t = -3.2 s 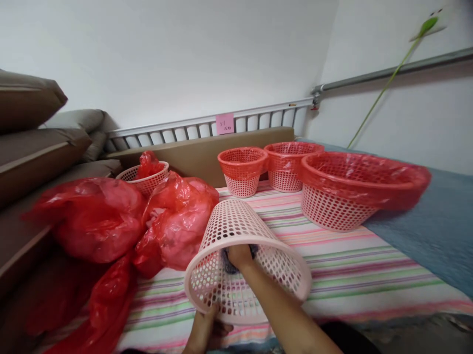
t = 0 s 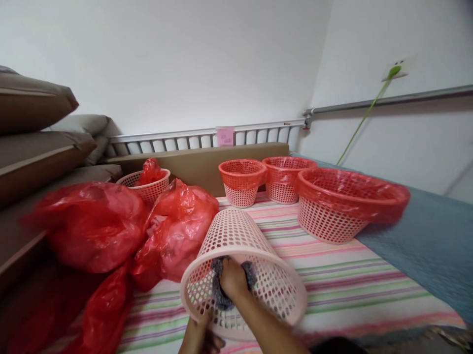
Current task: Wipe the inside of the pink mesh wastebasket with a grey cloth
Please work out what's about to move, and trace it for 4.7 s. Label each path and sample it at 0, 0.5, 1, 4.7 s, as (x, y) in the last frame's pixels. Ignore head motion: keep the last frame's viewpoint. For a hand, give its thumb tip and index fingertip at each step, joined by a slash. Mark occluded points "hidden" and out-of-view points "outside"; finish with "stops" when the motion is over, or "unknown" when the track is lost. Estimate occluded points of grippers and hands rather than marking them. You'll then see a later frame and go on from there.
grey cloth: (229, 281) (228, 266) (228, 305) (236, 322)
right hand: (225, 272)/(224, 264) (221, 241)/(221, 238) (220, 303)/(218, 289) (230, 328)/(224, 308)

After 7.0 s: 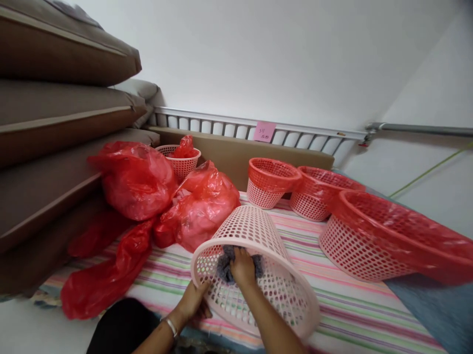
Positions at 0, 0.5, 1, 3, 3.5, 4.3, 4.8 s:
grey cloth: (236, 265) (234, 254) (223, 300) (233, 261) (219, 308) (238, 303) (238, 282)
left hand: (212, 276)/(213, 287) (211, 276)/(212, 291) (212, 276)/(214, 275) unknown
right hand: (236, 259)/(235, 246) (234, 240)/(235, 231) (222, 295)/(222, 279) (232, 255)/(232, 245) (218, 303)/(216, 287) (236, 297)/(233, 282) unknown

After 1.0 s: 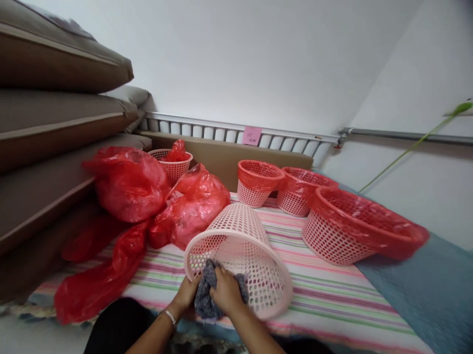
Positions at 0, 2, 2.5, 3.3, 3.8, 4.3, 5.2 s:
grey cloth: (216, 292) (225, 257) (213, 299) (230, 293) (230, 275) (230, 260) (226, 272)
right hand: (215, 287)/(215, 273) (224, 251)/(223, 242) (212, 294)/(209, 280) (228, 288)/(225, 275) unknown

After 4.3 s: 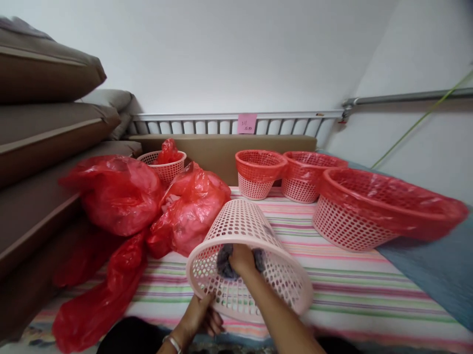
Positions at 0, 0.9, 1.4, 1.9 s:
grey cloth: (236, 262) (234, 276) (234, 252) (233, 259)
left hand: (216, 286)/(219, 313) (215, 286)/(221, 297) (216, 284)/(220, 293) (216, 284)/(222, 302)
right hand: (234, 251)/(233, 240) (233, 269)/(230, 258) (233, 230)/(232, 225) (230, 256)/(229, 243)

